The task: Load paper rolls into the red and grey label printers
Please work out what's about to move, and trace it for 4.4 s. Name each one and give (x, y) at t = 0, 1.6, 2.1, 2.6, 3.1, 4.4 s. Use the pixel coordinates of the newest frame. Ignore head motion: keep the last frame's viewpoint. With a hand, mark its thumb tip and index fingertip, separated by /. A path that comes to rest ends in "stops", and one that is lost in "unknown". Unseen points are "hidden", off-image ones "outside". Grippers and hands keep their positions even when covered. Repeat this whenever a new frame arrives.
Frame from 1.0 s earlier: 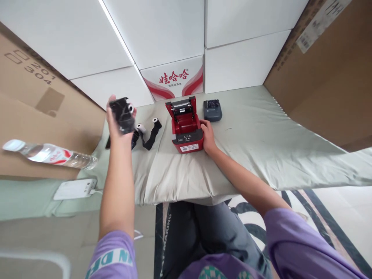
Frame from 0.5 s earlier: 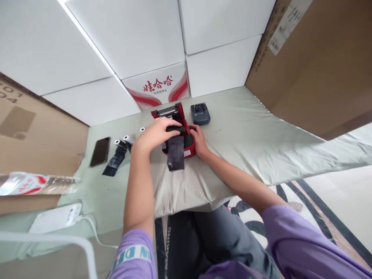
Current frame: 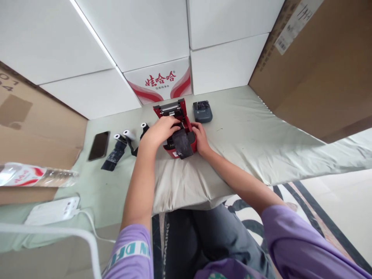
left hand: (180, 126)/(183, 125) (171, 130)/(174, 126) (172, 132)/(169, 119) (173, 133)/(169, 120) (152, 133)/(154, 134) (165, 138)/(159, 124)

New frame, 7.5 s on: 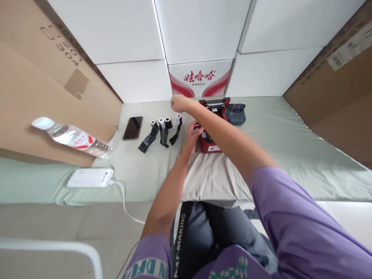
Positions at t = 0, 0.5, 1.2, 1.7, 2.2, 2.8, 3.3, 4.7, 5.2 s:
red label printer: (213, 132) (213, 132) (213, 132) (213, 132) (213, 132) (215, 129) (214, 132) (189, 122) (189, 123)
black paper roll: (179, 119) (177, 115) (222, 118) (213, 127) (214, 129) (215, 129) hidden hidden hidden
left hand: (202, 126)/(200, 121) (201, 128)/(200, 122) (202, 128)/(200, 121) (201, 128)/(200, 121) (203, 129)/(204, 125) (213, 134)/(209, 135) (203, 127)/(198, 117) (175, 121)/(178, 113) (177, 123)/(176, 114)
right hand: (175, 109)/(172, 109) (180, 116)/(175, 113) (223, 122)/(224, 116) (219, 126)/(214, 124) (218, 124)/(213, 126) (233, 106)/(227, 99) (224, 123)/(223, 108) (191, 128)/(196, 110) (218, 105)/(216, 109)

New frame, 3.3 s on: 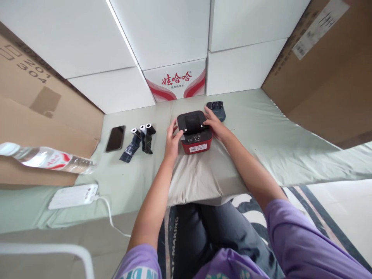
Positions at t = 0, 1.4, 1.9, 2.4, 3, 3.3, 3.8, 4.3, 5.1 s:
red label printer: (195, 133) (168, 126) stops
grey label printer: (217, 111) (217, 111) (217, 111) (215, 112) (204, 137) stops
left hand: (181, 129)/(176, 119) (154, 127)/(157, 118) (157, 128)/(156, 119) (158, 129)/(157, 121) (200, 143)/(199, 134) (198, 143)/(197, 135) (195, 140)/(198, 142) (192, 142)/(194, 137) (193, 145)/(195, 140)
right hand: (203, 122)/(201, 107) (168, 133)/(174, 113) (195, 105)/(194, 109) (209, 117)/(221, 102) (198, 148)/(214, 126) stops

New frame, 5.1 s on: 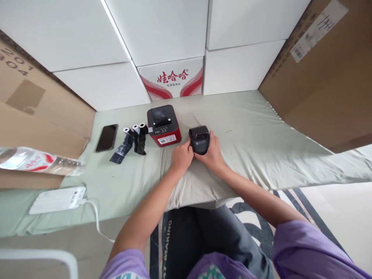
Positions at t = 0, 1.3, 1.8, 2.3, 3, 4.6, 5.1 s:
black paper roll: hidden (199, 136) (200, 134) (200, 125) (178, 131) (173, 144) (138, 140)
left hand: (188, 146)/(190, 141) (193, 138)/(196, 137) (192, 139)/(194, 137) (198, 128)/(191, 124) (172, 127)/(173, 125) (172, 144)/(169, 139) unknown
right hand: (193, 152)/(210, 129) (192, 156)/(209, 130) (191, 155)/(210, 129) (192, 155)/(208, 129) (192, 155)/(210, 128) (199, 148)/(204, 130) (198, 147)/(201, 133)

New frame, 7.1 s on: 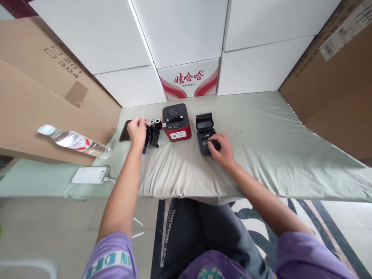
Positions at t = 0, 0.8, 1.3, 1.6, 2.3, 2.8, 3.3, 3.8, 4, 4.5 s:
black paper roll: (158, 125) (157, 122) (142, 112) (173, 121) (201, 139) (204, 137) (206, 138) (220, 128) (216, 130) (207, 132)
left hand: (141, 118)/(147, 120) (159, 125)/(160, 120) (135, 113)/(146, 119) (179, 120)/(185, 121) (205, 140)/(207, 136) (205, 141)/(208, 132) (208, 142)/(209, 132) (195, 131)/(198, 127) (197, 131)/(200, 128) (199, 133)/(203, 130)
right hand: (209, 142)/(209, 141) (211, 141)/(210, 141) (212, 140)/(211, 140) (213, 138)/(212, 139) (215, 134)/(210, 134) (209, 140)/(208, 132) (212, 137)/(210, 132) (222, 131)/(227, 127) (218, 135)/(222, 130) (214, 135)/(207, 130)

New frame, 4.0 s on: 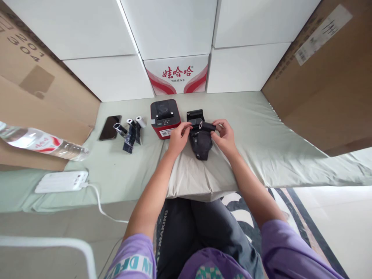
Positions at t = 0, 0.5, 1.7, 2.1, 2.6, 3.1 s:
black paper roll: (208, 126) (199, 129) hidden hidden hidden hidden
left hand: (189, 128)/(192, 125) (191, 130)/(195, 127) (190, 130)/(190, 128) (194, 133)/(192, 127) stops
right hand: (210, 131)/(214, 127) (205, 131)/(199, 127) (203, 129)/(201, 121) (203, 131)/(199, 122) (203, 132)/(198, 123) (211, 136)/(208, 129)

